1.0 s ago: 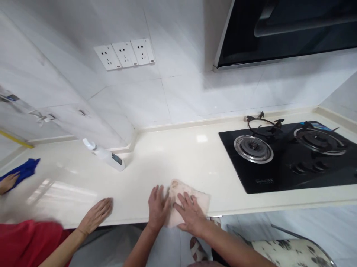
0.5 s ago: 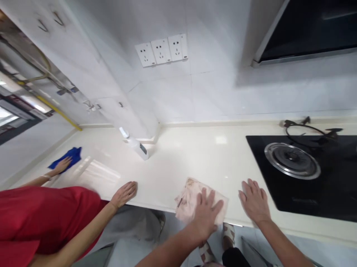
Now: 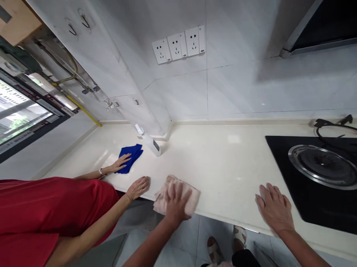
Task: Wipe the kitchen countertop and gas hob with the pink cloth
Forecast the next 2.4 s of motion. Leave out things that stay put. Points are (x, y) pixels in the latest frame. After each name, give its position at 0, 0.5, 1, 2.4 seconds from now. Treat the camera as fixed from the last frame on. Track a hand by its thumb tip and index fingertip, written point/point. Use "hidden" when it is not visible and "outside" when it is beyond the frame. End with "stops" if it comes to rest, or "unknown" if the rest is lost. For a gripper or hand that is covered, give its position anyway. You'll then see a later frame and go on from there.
pink cloth: (177, 197) (167, 195) (214, 208) (187, 194)
left hand: (188, 217)/(189, 191) (178, 210)/(179, 189) (224, 232)/(227, 210) (198, 198)/(194, 187)

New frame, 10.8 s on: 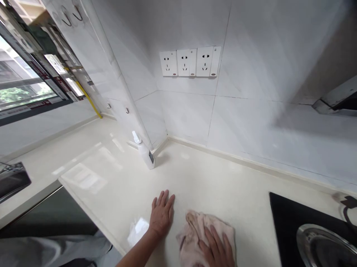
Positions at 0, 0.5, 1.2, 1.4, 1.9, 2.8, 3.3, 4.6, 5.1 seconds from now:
pink cloth: (208, 240) (195, 203) (215, 221) (195, 234) (223, 186) (208, 232) (220, 184) (251, 218) (236, 228)
right hand: (200, 260)/(198, 243) (186, 207)/(184, 197) (203, 227)/(207, 211) (187, 251)/(186, 225) (217, 188)/(219, 179) (202, 244)/(200, 222) (211, 183)/(216, 177) (243, 224)/(246, 211) (223, 235)/(225, 220)

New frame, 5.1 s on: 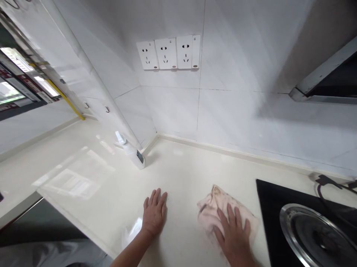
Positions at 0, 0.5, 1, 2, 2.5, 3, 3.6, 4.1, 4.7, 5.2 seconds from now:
pink cloth: (228, 217) (189, 185) (194, 218) (233, 231) (189, 217) (189, 218) (189, 218) (189, 218) (190, 206) (161, 178)
left hand: (162, 205)/(165, 194) (162, 205)/(166, 194) (161, 205)/(165, 194) (161, 205)/(165, 194) (162, 205)/(165, 194) (162, 205)/(165, 194) (162, 205)/(165, 194) (161, 204)/(164, 195) (202, 231)/(203, 206) (171, 181)/(166, 170)
right hand: (216, 226)/(217, 211) (185, 200)/(187, 189) (189, 230)/(186, 211) (221, 248)/(223, 226) (181, 230)/(180, 210) (234, 207)/(233, 195) (236, 207)/(238, 195) (235, 208)/(239, 196) stops

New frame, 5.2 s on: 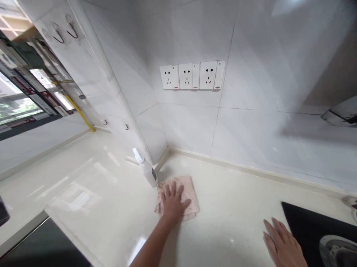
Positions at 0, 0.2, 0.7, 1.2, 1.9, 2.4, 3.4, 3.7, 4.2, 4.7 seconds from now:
pink cloth: (177, 197) (163, 204) (187, 217) (180, 219) (169, 223) (189, 216) (224, 203) (232, 247) (230, 241) (223, 198)
left hand: (187, 200)/(181, 187) (172, 203)/(167, 193) (212, 228)/(200, 204) unknown

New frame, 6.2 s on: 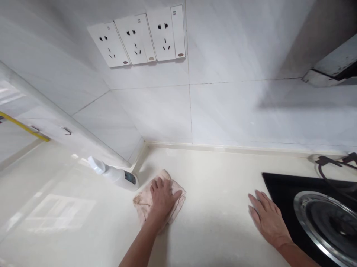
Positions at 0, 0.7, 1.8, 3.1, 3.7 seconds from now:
pink cloth: (160, 199) (188, 244) (150, 216) (175, 184) (220, 186)
left hand: (177, 191)/(169, 183) (210, 264)/(207, 239) (166, 205)/(159, 192) (190, 176)/(181, 166) (245, 192)/(233, 174)
right hand: (251, 208)/(249, 196) (251, 208)/(250, 196) (252, 209)/(250, 196) (251, 207)/(249, 195) (250, 206)/(254, 190)

